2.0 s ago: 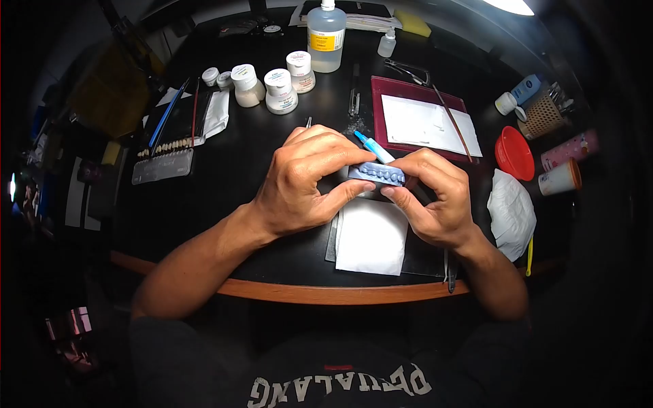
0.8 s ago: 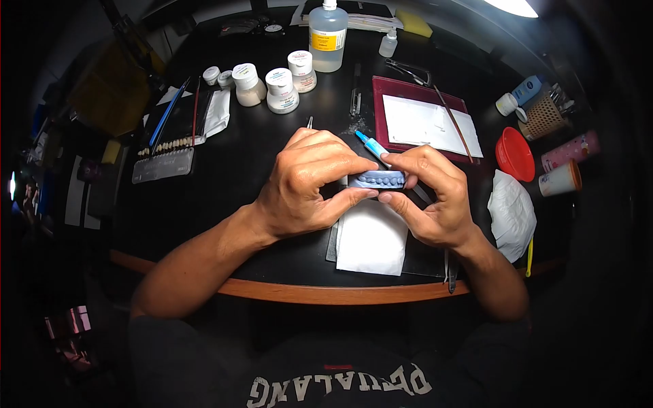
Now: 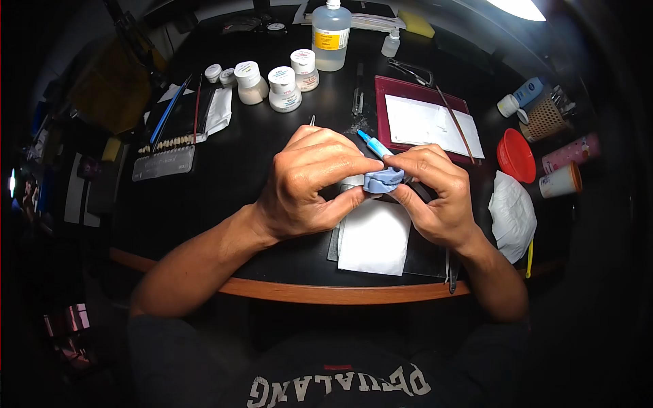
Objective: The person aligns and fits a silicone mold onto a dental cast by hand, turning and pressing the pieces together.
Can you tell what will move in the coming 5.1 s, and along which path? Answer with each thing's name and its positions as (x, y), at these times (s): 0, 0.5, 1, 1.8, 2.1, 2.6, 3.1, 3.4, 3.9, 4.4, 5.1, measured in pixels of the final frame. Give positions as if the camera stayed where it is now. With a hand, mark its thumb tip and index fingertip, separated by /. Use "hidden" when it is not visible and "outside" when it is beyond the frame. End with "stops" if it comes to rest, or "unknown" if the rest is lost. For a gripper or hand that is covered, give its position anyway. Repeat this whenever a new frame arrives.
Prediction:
blue dental cast and mold set: (384, 181) (384, 180) (385, 166) (384, 166) (384, 167) (384, 168) (383, 169) (380, 168) (379, 170) stops
left hand: (360, 191)/(375, 170) (361, 192)/(376, 168) (366, 183)/(365, 159) (365, 182)/(355, 169) (370, 182)/(348, 179) (367, 184)/(345, 182) (368, 185)/(349, 181) (368, 185)/(364, 161) (366, 185)/(362, 166) (371, 185)/(367, 162) (367, 188)/(372, 144)

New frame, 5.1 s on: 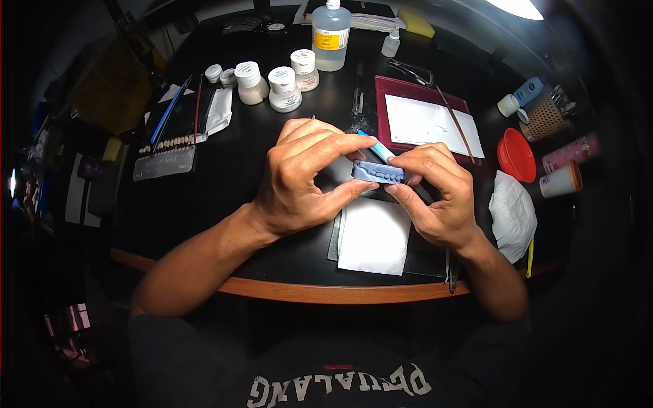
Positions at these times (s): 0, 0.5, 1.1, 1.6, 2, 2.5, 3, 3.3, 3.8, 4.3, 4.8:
left hand: (367, 187)/(372, 143) (370, 196)/(379, 146) (369, 183)/(367, 159) (369, 184)/(364, 162) (369, 186)/(363, 164) (371, 188)/(371, 162) (367, 186)/(371, 161) (371, 188)/(374, 158) (370, 194)/(377, 158) (373, 197)/(376, 164) (376, 192)/(376, 165)
right hand: (388, 189)/(390, 166) (390, 189)/(387, 164) (390, 187)/(391, 161) (389, 189)/(392, 158) (388, 188)/(392, 159) (386, 191)/(391, 163) (388, 193)/(393, 163) (392, 184)/(397, 153) (392, 183)/(396, 158) (391, 182)/(395, 159) (392, 181)/(395, 163)

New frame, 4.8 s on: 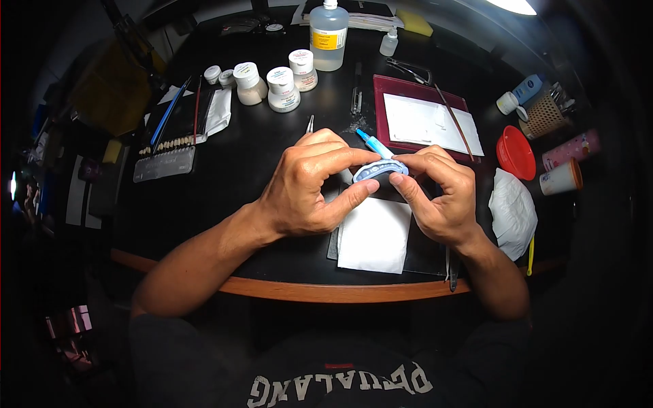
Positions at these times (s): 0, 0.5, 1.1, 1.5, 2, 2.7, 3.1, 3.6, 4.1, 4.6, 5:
blue dental cast and mold set: (381, 168) (380, 170) (384, 173) (385, 172) (384, 171) (382, 168) (382, 175) (377, 179) (376, 181) (382, 175) (392, 193)
left hand: (374, 190)/(374, 163) (369, 192)/(375, 160) (374, 198)/(382, 163) (373, 196)/(380, 161) (370, 197)/(375, 162) (370, 183)/(367, 163) (366, 168)/(361, 165) (365, 164)/(355, 171) (361, 160)/(349, 176) (362, 172)/(361, 173) (380, 204)/(387, 183)
right hand: (391, 179)/(393, 161) (388, 186)/(393, 162) (395, 183)/(396, 161) (403, 183)/(399, 160) (399, 182)/(397, 160) (392, 185)/(391, 164) (384, 193)/(386, 171) (381, 198)/(386, 176) (379, 199)/(387, 180) (388, 185)/(392, 168) (397, 180)/(398, 169)

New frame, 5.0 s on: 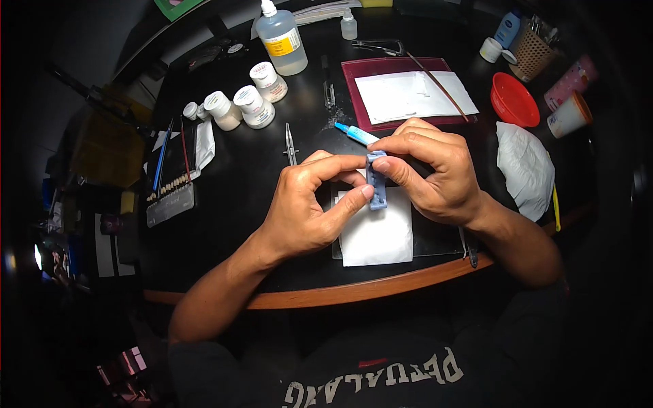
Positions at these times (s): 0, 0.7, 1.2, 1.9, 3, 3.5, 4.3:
blue dental cast and mold set: (377, 181) (352, 158) (351, 166) (352, 170) stops
left hand: (368, 194)/(371, 171) (352, 169)/(341, 154) (356, 180)/(345, 157) (356, 184)/(343, 161) stops
right hand: (375, 167)/(374, 154) (378, 185)/(373, 155) (383, 177)/(371, 149) stops

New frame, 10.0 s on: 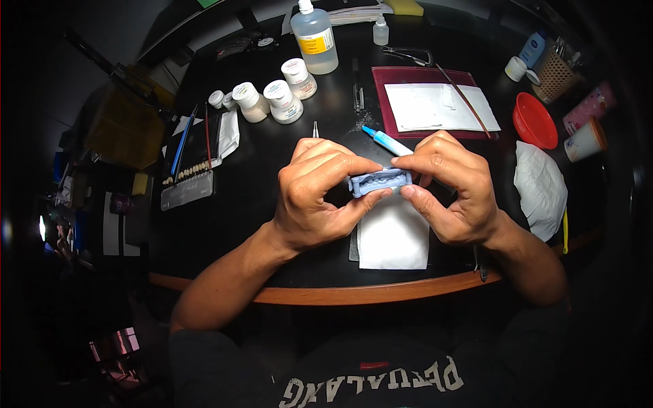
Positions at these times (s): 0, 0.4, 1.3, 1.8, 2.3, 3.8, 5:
blue dental cast and mold set: (381, 182) (380, 181) (383, 185) (392, 190) (379, 168) (376, 179) (377, 179)
left hand: (381, 193)/(374, 172) (383, 194)/(374, 173) (381, 194)/(378, 155) (376, 197)/(390, 164) (370, 180)/(359, 111) (371, 188)/(374, 133) (371, 189)/(378, 136)
right hand: (405, 190)/(397, 165) (404, 188)/(398, 165) (403, 191)/(399, 164) (397, 199)/(389, 172) (404, 177)/(399, 149) (399, 186)/(396, 161) (399, 186)/(397, 163)

